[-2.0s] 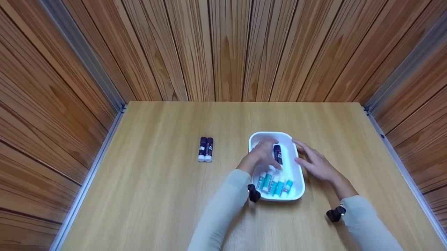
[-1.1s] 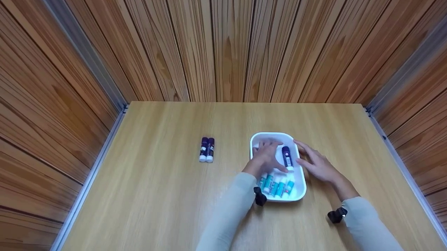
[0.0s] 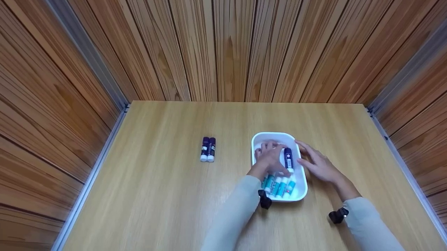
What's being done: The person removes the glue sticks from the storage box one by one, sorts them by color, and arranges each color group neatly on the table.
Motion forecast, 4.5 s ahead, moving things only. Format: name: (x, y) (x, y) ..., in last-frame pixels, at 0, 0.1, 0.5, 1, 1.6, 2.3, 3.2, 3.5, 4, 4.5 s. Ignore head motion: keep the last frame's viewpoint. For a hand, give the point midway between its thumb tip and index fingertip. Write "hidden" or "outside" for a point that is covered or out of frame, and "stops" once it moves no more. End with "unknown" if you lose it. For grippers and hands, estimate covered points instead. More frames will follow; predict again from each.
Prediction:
purple glue stick: (288, 160) (288, 160) (287, 157) (285, 150) (282, 138) (273, 135) (246, 133) (233, 131) (217, 132) (201, 138)
left hand: (292, 160) (292, 160) (291, 158) (290, 150) (286, 139) (276, 135) (249, 133) (237, 131) (220, 132) (204, 138)

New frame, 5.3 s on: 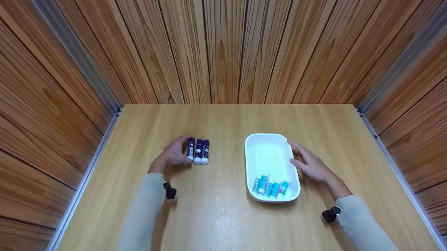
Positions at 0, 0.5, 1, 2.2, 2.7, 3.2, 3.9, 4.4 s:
left hand: (195, 149) (196, 149) (196, 149) (199, 147) (208, 142) (222, 147) (248, 154) (272, 161)

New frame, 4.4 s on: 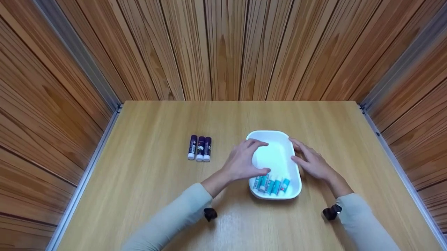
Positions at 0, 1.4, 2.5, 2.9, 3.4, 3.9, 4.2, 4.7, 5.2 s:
left hand: (273, 158) (292, 182) (290, 186) (292, 186) (291, 185) (293, 184) (291, 183) (292, 183) (291, 178)

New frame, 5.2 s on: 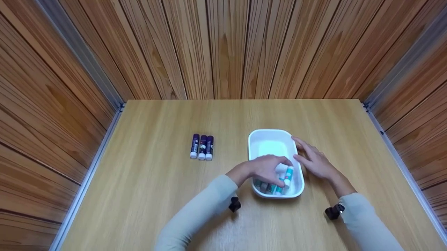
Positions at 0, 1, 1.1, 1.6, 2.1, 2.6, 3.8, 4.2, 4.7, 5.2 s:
teal and white glue stick: (288, 176) (276, 168) (273, 167) (261, 165) (248, 168) (230, 173) (213, 179) (211, 177) stops
left hand: (293, 176) (281, 168) (279, 167) (266, 164) (252, 167) (235, 171) (218, 178) (216, 175) stops

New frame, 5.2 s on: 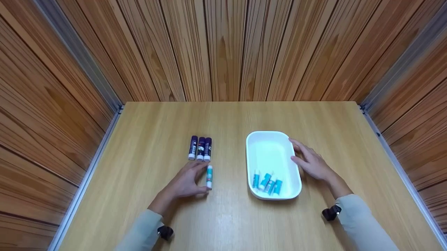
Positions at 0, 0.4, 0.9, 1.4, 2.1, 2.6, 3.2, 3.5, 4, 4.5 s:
left hand: (214, 175) (214, 173) (226, 170) (248, 169) (272, 170) (284, 172) (287, 180) (287, 183) (286, 185) (283, 186)

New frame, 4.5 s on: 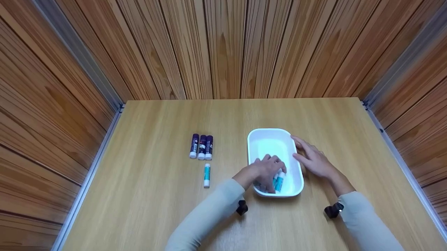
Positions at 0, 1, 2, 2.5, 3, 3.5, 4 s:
teal and white glue stick: (279, 183) (282, 182) (288, 181) (285, 174) (282, 171) (274, 166) (261, 162)
left hand: (285, 183) (288, 182) (294, 182) (290, 175) (287, 173) (279, 167) (266, 163)

